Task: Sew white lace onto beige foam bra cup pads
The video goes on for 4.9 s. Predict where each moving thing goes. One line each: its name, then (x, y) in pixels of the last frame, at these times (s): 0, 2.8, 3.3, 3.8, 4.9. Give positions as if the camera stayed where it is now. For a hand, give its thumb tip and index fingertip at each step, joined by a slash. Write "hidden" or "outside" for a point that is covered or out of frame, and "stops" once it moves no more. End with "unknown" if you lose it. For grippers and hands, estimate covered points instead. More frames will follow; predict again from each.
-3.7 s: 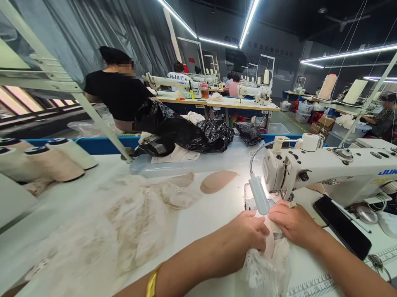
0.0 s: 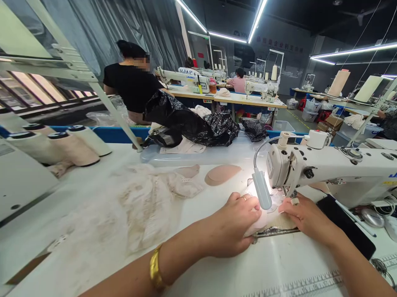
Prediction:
beige foam cup pad with white lace: (268, 214) (263, 208) (261, 206) (260, 205) (253, 193)
right hand: (287, 210)/(281, 219) (284, 206)/(280, 206) (282, 211)/(277, 210) (280, 214)/(276, 215) (277, 213)/(273, 217)

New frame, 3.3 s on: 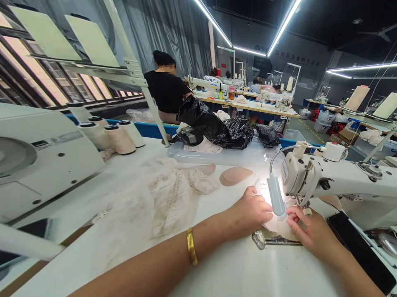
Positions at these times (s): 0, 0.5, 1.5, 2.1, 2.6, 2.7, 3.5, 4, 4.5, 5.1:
beige foam cup pad with white lace: (273, 210) (273, 209) (266, 196) (262, 187) stops
white lace piece: hidden hidden hidden hidden (100, 192) (86, 167) (235, 282) (238, 262) (235, 257) (237, 267)
beige foam cup pad: (206, 169) (206, 169) (206, 169) hidden hidden hidden hidden hidden (201, 174) (221, 199)
left hand: (256, 216)/(260, 222) (257, 217)/(260, 225) (267, 217)/(264, 224) (259, 239)/(253, 234) (89, 175)/(104, 171) (98, 179)/(118, 170) (240, 255)/(237, 244) (222, 198)/(227, 187) (201, 182)/(205, 176) (227, 187)/(227, 192)
right hand: (291, 220)/(286, 217) (289, 222)/(285, 223) (285, 221)/(281, 225) (288, 221)/(283, 217) (280, 234)/(279, 237) (266, 258)/(259, 247) (254, 248)/(255, 253) (260, 227)/(260, 237) (257, 232)/(255, 243) (259, 225)/(258, 235)

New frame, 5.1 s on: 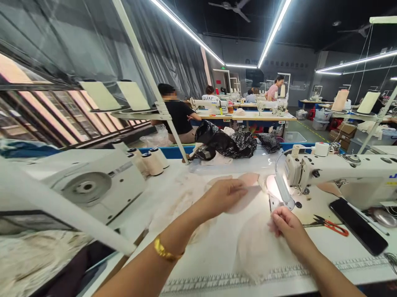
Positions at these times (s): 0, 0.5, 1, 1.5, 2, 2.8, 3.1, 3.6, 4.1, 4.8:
white lace piece: (261, 246) (256, 254) (264, 218) (267, 211) (265, 209) (267, 207) (268, 206) (268, 204) (270, 203) (268, 225)
beige foam cup pad: (241, 198) (261, 233) (267, 217) (277, 216) (278, 215) (282, 216) (283, 215) (284, 215) (284, 214) (283, 235)
left hand: (243, 188)/(244, 193) (270, 251)/(278, 219) (262, 215)/(259, 222) (271, 219)/(266, 224) (275, 218)/(274, 224) (280, 211)/(278, 219) (279, 210)/(278, 217) (280, 208)/(280, 215) (277, 205)/(278, 208) unknown
right hand: (273, 213)/(273, 223) (267, 234)/(271, 241) (288, 217)/(277, 217) (291, 214)/(281, 217) (291, 219)/(283, 226) (294, 216)/(287, 220) (294, 214)/(285, 215) (294, 212)/(291, 218) (293, 211)/(287, 213) unknown

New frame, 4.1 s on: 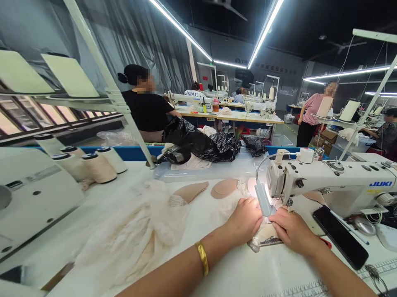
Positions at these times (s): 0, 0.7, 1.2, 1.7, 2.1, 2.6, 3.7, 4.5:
white lace piece: (251, 214) (245, 244) (238, 282) (236, 278) (237, 274) (246, 246) (271, 266) (272, 261)
beige foam cup pad: (265, 228) (263, 255) (259, 289) (260, 287) (257, 285) (260, 272) (267, 241) (268, 237)

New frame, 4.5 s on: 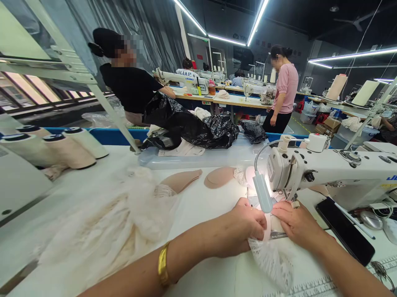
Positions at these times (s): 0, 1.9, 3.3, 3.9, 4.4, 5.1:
white lace piece: (270, 257) (271, 222) (268, 213) (269, 210) (268, 210) (261, 205)
beige foam cup pad: (267, 231) (269, 216) (270, 216) (270, 214) (269, 213) (263, 203)
left hand: (254, 241)/(248, 252) (258, 219)/(262, 222) (252, 220)/(254, 225) (252, 218)/(259, 222) unknown
right hand: (285, 217)/(272, 219) (289, 210)/(278, 209) (283, 214)/(269, 206) (286, 207)/(278, 208) (286, 214)/(277, 215) (281, 218)/(270, 218)

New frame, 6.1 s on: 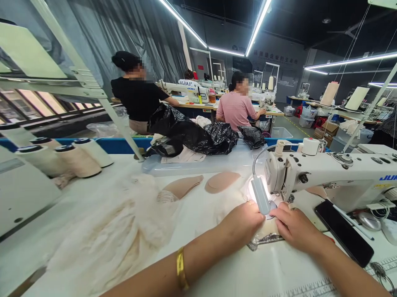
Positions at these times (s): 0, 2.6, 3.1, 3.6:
bunch of white lace pieces: (118, 231) (150, 245) (153, 175) (183, 233)
left hand: (258, 220)/(256, 230) (147, 206)/(142, 206) (95, 138)/(99, 153) (189, 205)/(181, 225)

